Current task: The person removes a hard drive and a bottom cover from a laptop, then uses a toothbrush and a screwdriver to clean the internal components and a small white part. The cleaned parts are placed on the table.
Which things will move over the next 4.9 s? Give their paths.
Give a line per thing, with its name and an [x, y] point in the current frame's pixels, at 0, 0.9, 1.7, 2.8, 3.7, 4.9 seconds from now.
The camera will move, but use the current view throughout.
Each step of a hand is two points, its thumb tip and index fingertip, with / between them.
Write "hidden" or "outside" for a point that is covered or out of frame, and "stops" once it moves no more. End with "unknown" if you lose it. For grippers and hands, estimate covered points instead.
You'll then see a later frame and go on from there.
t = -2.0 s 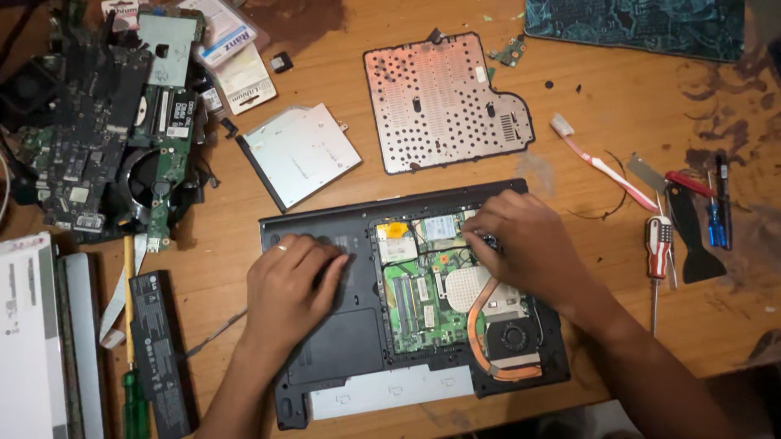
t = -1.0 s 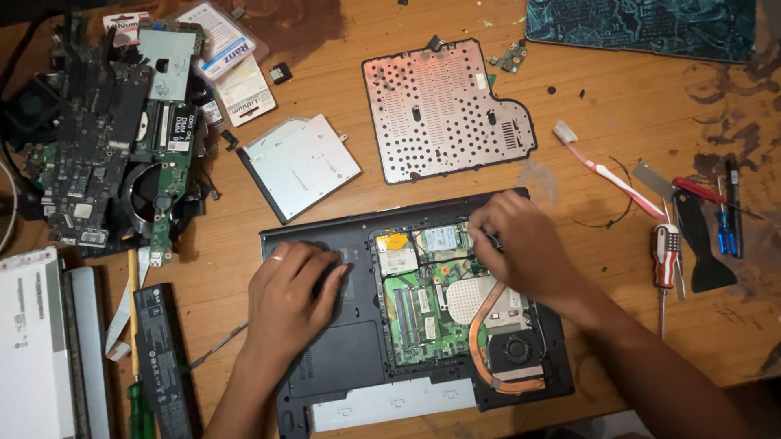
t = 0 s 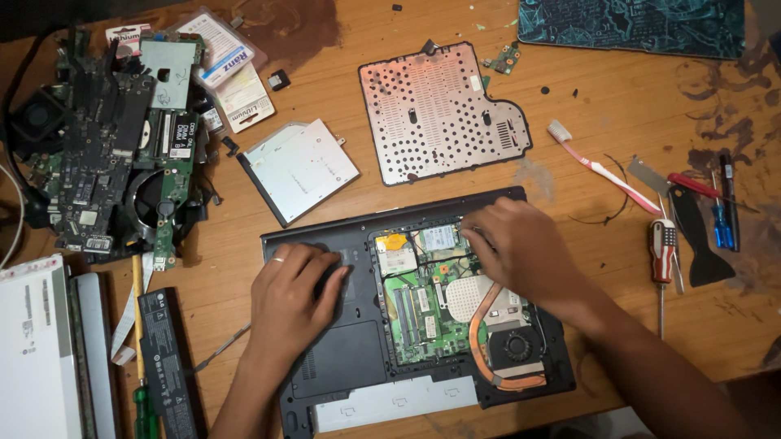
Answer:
stars-and-stripes screwdriver: [661, 280] [661, 280] [661, 280] [661, 280] [661, 280] [585, 187]
thin metal spudger: [226, 345] [226, 345] [226, 345] hidden [232, 322] [239, 331]
thin grey antenna wire: hidden [535, 237] [548, 257] stops
left hand: [343, 270]/[333, 261] [343, 270]/[334, 261] [341, 269]/[333, 261] [241, 329]/[240, 316] [229, 291]/[210, 278] [226, 283]/[201, 294]
right hand: [465, 235]/[470, 231] [540, 185]/[535, 198] [585, 165]/[591, 152] [590, 175]/[604, 166] [698, 220]/[716, 240] [498, 213]/[493, 217]

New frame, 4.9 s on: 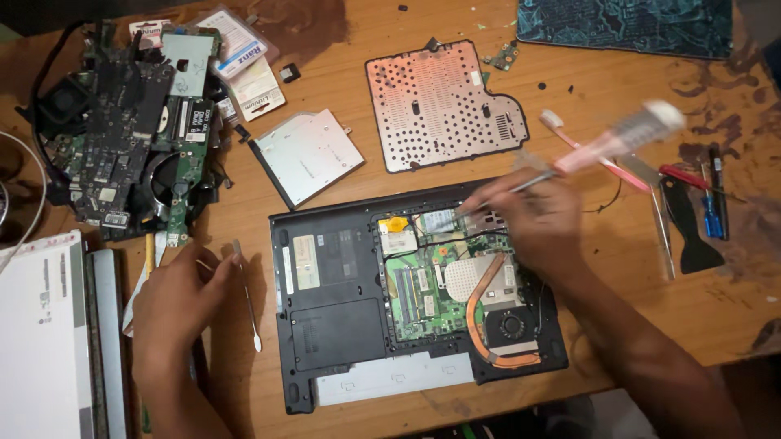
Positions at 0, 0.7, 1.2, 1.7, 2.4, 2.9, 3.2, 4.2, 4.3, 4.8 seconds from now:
stars-and-stripes screwdriver: [571, 162] [432, 169] [401, 183] [397, 215] [406, 220] [416, 201] [396, 207] [328, 165] [294, 167] [271, 145]
left hand: [234, 260]/[210, 270] [245, 252]/[223, 266] [250, 252]/[228, 268] [397, 241]/[397, 223] [394, 233]/[415, 201] [400, 225]/[406, 214] [408, 226]/[401, 207] [391, 212]/[388, 204] [382, 205]/[381, 197] [362, 193]/[364, 193]
right hand: [491, 190]/[486, 194] [412, 199]/[418, 204] [405, 215]/[406, 208] [412, 229]/[399, 220] [401, 236]/[417, 205] [419, 201]/[399, 200] [400, 229]/[400, 212] [414, 193]/[402, 196] [407, 208]/[399, 207] [516, 211]/[547, 211]

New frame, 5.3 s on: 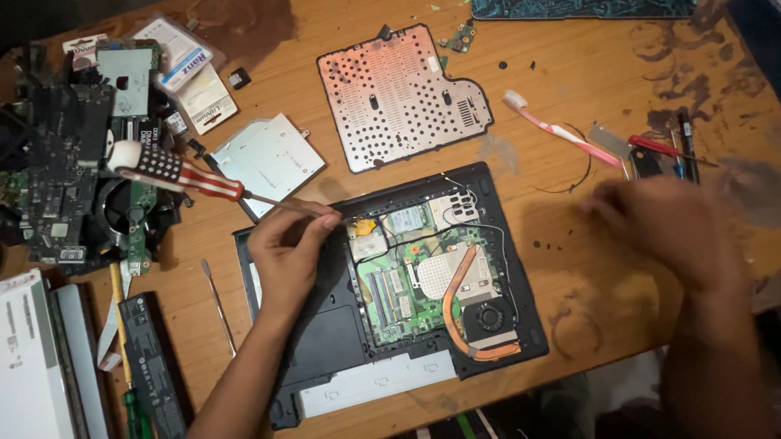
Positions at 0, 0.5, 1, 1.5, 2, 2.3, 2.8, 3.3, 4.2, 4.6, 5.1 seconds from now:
stars-and-stripes screwdriver: [232, 191] [304, 192] [334, 210] [336, 216] [336, 230] [333, 231] [327, 231] [335, 233] [329, 219] [340, 218] [319, 228]
left hand: [331, 217]/[329, 219] [343, 235]/[341, 230] [352, 251]/[347, 240] [355, 254]/[350, 235] [345, 249]/[354, 244] [342, 247]/[347, 241] [338, 251]/[345, 240] [345, 248]/[343, 239] [343, 241]/[351, 232] [358, 249]/[346, 246] [360, 252]/[336, 239]
right hand: [584, 201]/[601, 199] [368, 233]/[364, 175] [333, 231]/[334, 204] [339, 239]/[341, 212] [336, 247]/[346, 239] [335, 247]/[347, 238] [339, 243]/[350, 235] [327, 262]/[347, 236] [337, 240]/[327, 233] [342, 233]/[330, 230] [336, 250]/[333, 236]

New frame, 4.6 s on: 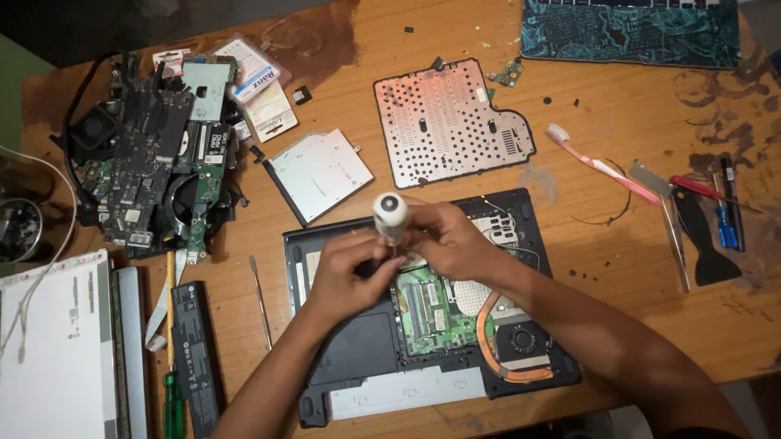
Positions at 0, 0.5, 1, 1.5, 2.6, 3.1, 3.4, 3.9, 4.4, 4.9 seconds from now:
stars-and-stripes screwdriver: [392, 232] [371, 239] [286, 211] [235, 199] [250, 297] stops
left hand: [404, 263]/[393, 259] [405, 266]/[384, 251] [365, 237]/[369, 241] [325, 221]/[336, 224] [266, 343]/[259, 354] [275, 340]/[263, 357] [260, 339]/[248, 357] [396, 282]/[385, 251] [399, 277]/[389, 251] [401, 276]/[390, 251]
right hand: [392, 246]/[381, 242] [385, 261]/[383, 248] [400, 218]/[383, 229] [384, 242]/[390, 244] [643, 264]/[650, 257] [628, 259]/[635, 251] [613, 253]/[619, 229] [430, 276]/[426, 251] [418, 272]/[417, 248] [419, 272]/[418, 250]

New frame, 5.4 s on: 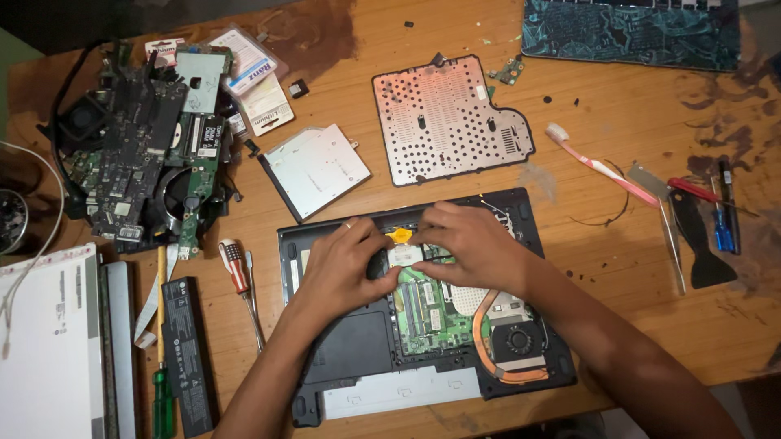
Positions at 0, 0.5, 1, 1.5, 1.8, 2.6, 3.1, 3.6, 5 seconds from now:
left hand: [397, 271]/[388, 247] [401, 268]/[394, 243] [401, 269]/[393, 241] [401, 269]/[391, 242] [402, 269]/[394, 243] [400, 268]/[392, 242] [401, 266]/[393, 240] [401, 262]/[394, 235] [393, 254]/[398, 248]
right hand: [417, 271]/[417, 245] [414, 268]/[419, 243] [417, 269]/[418, 243] [416, 268]/[417, 242] [416, 267]/[418, 242] [418, 268]/[420, 243] [422, 262]/[424, 241] [430, 234]/[440, 235] [426, 250]/[431, 250]

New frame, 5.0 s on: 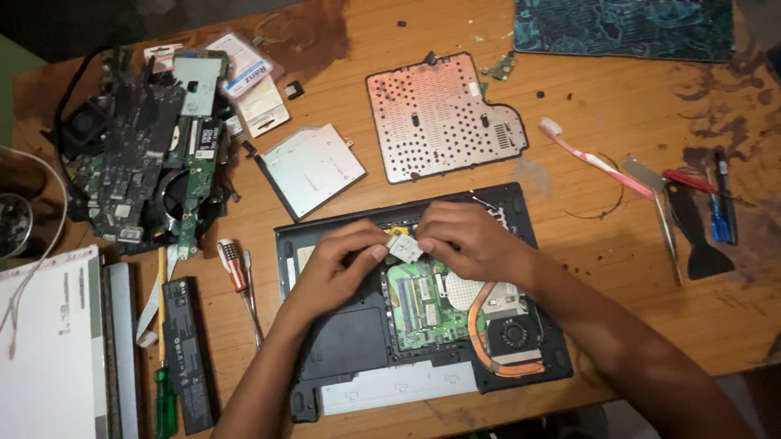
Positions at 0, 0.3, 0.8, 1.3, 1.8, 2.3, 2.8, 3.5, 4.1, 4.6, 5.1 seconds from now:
pink toothbrush: [597, 161] [597, 161] [595, 159] [582, 189] [500, 232] [496, 234] [495, 229] [488, 234] [508, 226] [499, 232] [496, 242]
small white wireless card: [405, 248] [421, 241] [442, 266] [443, 253] [442, 257] [440, 255] [420, 249] [442, 265] [416, 253] [418, 253] [423, 259]
left hand: [387, 249]/[393, 243] [421, 260]/[407, 259] [429, 266]/[421, 280] [436, 246]/[429, 262] [437, 253]/[432, 263] [439, 253]/[447, 253] [414, 253]/[410, 263] [430, 262]/[454, 252] [401, 241]/[405, 255] [401, 240]/[404, 254] [413, 254]/[413, 265]
right hand: [420, 245]/[426, 245] [429, 246]/[438, 244] [592, 162]/[619, 153] [584, 184]/[581, 184] [516, 225]/[504, 223] [511, 231]/[498, 223] [506, 227]/[496, 223] [502, 227]/[491, 224] [514, 219]/[511, 215] [510, 221]/[504, 224] [505, 229]/[504, 232]

